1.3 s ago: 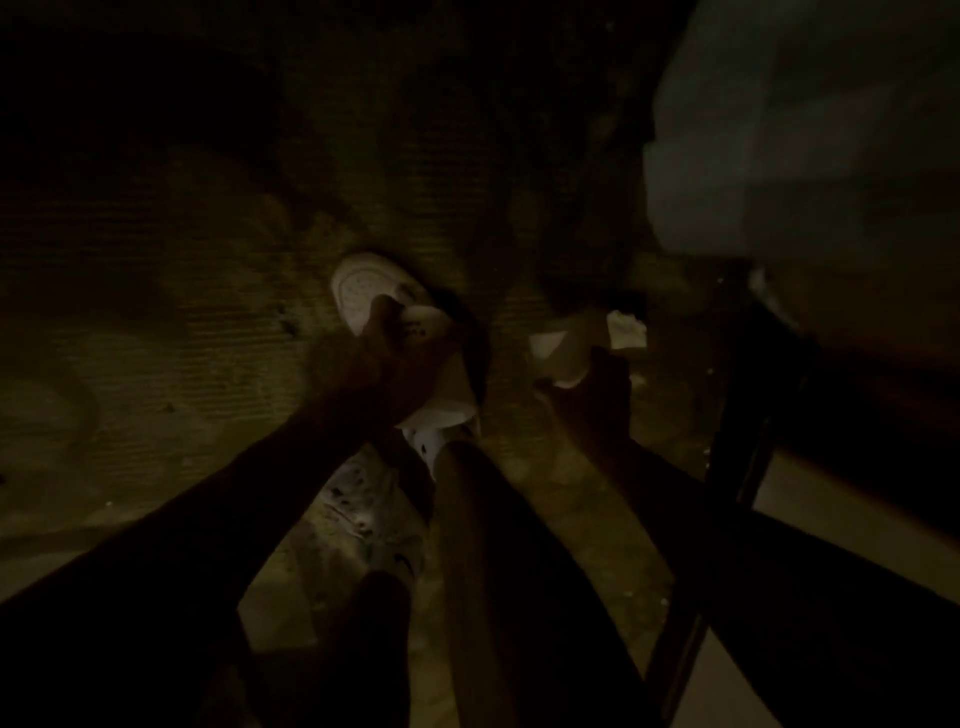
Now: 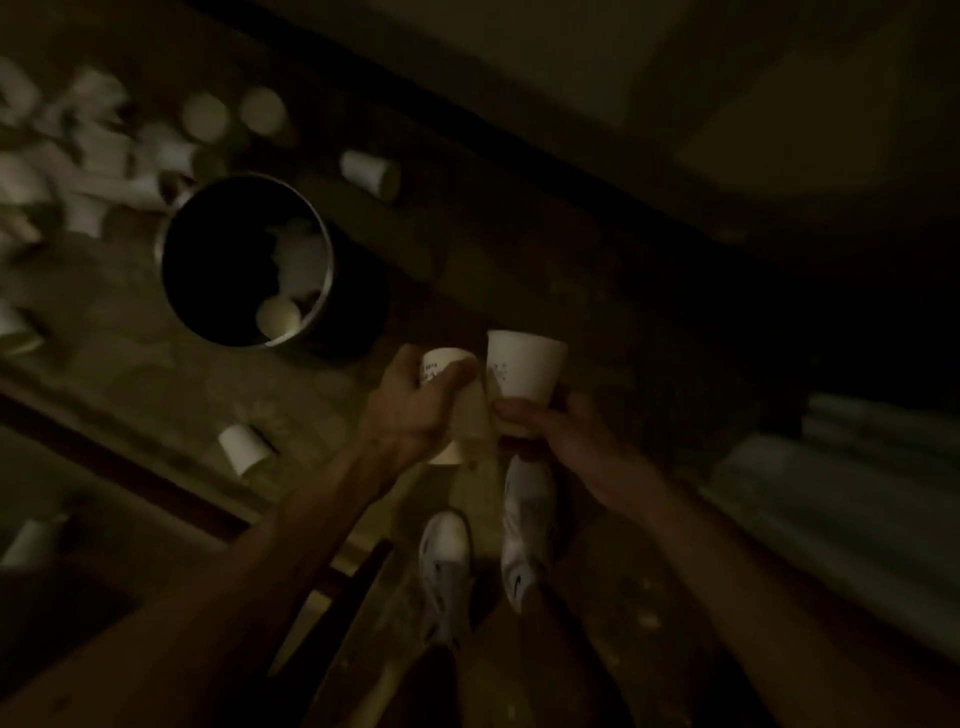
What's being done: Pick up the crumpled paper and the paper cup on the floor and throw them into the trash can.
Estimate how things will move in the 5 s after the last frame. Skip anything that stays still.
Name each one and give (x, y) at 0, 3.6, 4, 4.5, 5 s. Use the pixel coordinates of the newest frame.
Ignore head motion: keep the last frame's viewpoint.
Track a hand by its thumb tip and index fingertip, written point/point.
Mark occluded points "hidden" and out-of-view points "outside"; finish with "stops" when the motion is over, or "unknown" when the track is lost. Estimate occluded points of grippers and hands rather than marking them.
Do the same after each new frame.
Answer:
white paper cup with print: (451, 405) hidden (312, 309) stops
white paper cup with print: (522, 381) hidden (324, 266) stops
paper cup with big-eyed cartoon: (245, 449) (204, 162) (245, 90) (301, 136) (124, 118)
paper cup with black lettering: (369, 174) (369, 174) (369, 174) (367, 169) (187, 89)
left hand: (469, 353)/(446, 359) (186, 133)/(175, 147) (262, 83)/(230, 80) (316, 142)/(292, 124) (100, 84)/(85, 111)
right hand: (493, 408)/(514, 400) (214, 130)/(241, 162) (337, 141)/(354, 159) (354, 184)/(376, 175) (171, 105)/(208, 81)

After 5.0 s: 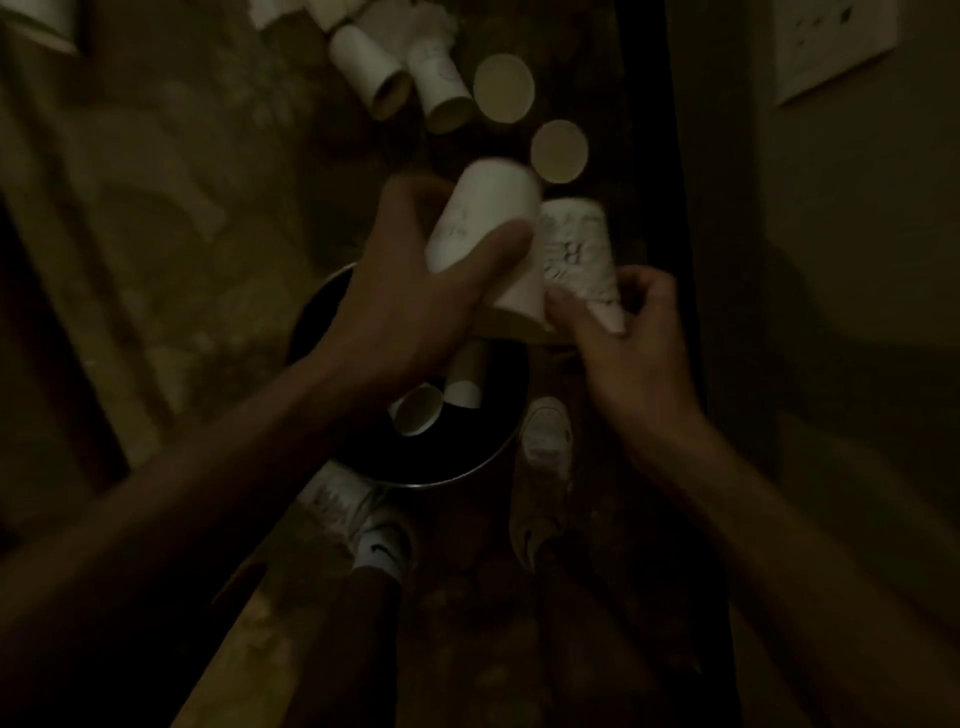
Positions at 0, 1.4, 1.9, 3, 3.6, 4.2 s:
paper cup with cloud doodle: (369, 71) (369, 71) (369, 71) (369, 71) (380, 70) (372, 109)
paper cup with smiley and text: (439, 87) (439, 87) (439, 87) (439, 87) (438, 77) (429, 106)
crumpled white tissue: (408, 24) (408, 24) (408, 24) (408, 24) (408, 24) (404, 46)

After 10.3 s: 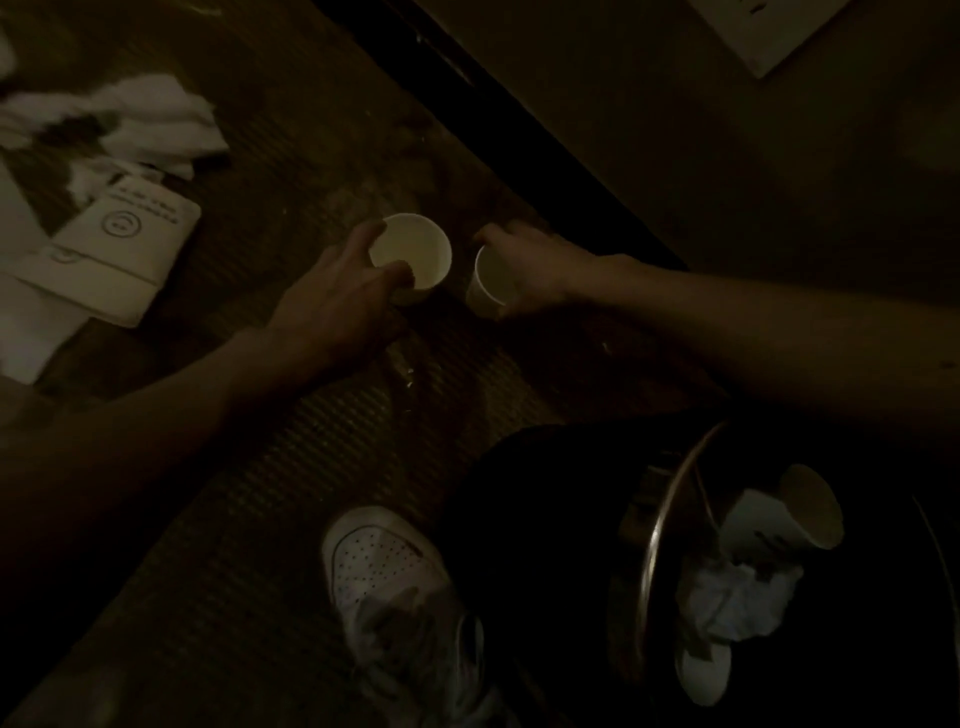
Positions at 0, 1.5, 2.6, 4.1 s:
white paper cup: (408, 255) outside outside outside
white paper cup: (492, 282) (96, 408) (115, 467) outside
flat white tissue: (33, 327) outside (22, 367) outside
left hand: (404, 329)/(407, 276) outside (10, 452)/(4, 453) (950, 720)/(940, 714)
right hand: (494, 317)/(477, 234) outside/(7, 326) outside/(53, 357) outside

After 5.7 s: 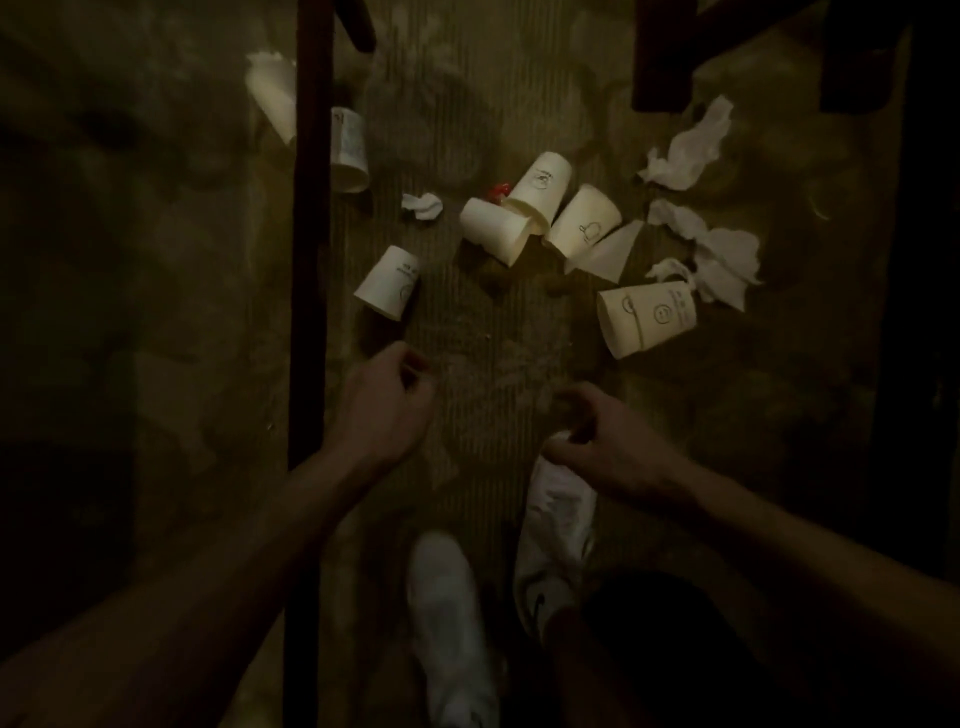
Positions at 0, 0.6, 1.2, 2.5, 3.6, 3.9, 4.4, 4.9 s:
paper cup with smiley and text: (389, 282) (407, 276) (432, 311) hidden outside outside hidden hidden
paper cup with black dot design: (495, 230) (495, 230) (505, 296) hidden outside outside hidden hidden
left hand: (426, 368)/(432, 356) (430, 285)/(385, 257) (463, 299)/(413, 291) unknown
right hand: (538, 440)/(549, 384) (491, 282)/(501, 208) (498, 310)/(524, 276) unknown

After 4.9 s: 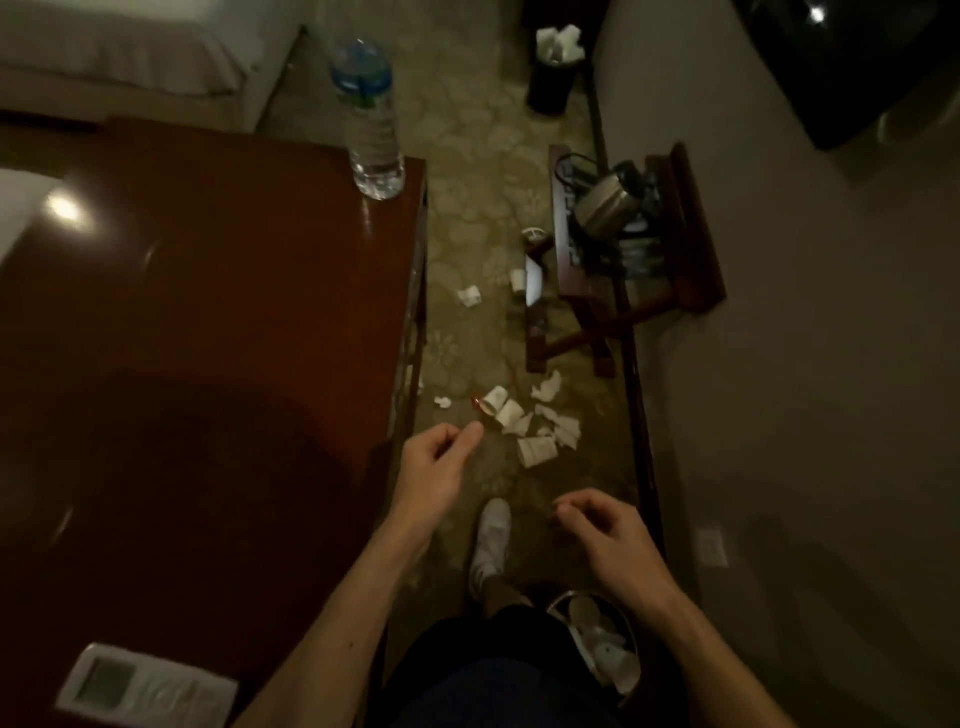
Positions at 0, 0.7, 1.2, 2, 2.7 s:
paper cup with smiley and text: (524, 451) (524, 451) (524, 451) (527, 436) (544, 429)
paper cup with smiley and text: (538, 449) (538, 449) (538, 449) (534, 447) (559, 462)
small crumpled tissue scrap: (545, 433) (545, 433) (545, 433) (545, 433) (550, 481)
left hand: (477, 423)/(476, 457) (520, 372)/(524, 374) (525, 452)/(519, 454) (531, 438)/(537, 437) (555, 416)/(553, 421)
right hand: (561, 505)/(546, 508) (541, 394)/(537, 396) (545, 464)/(548, 447) (528, 456)/(544, 433) (545, 461)/(561, 461)

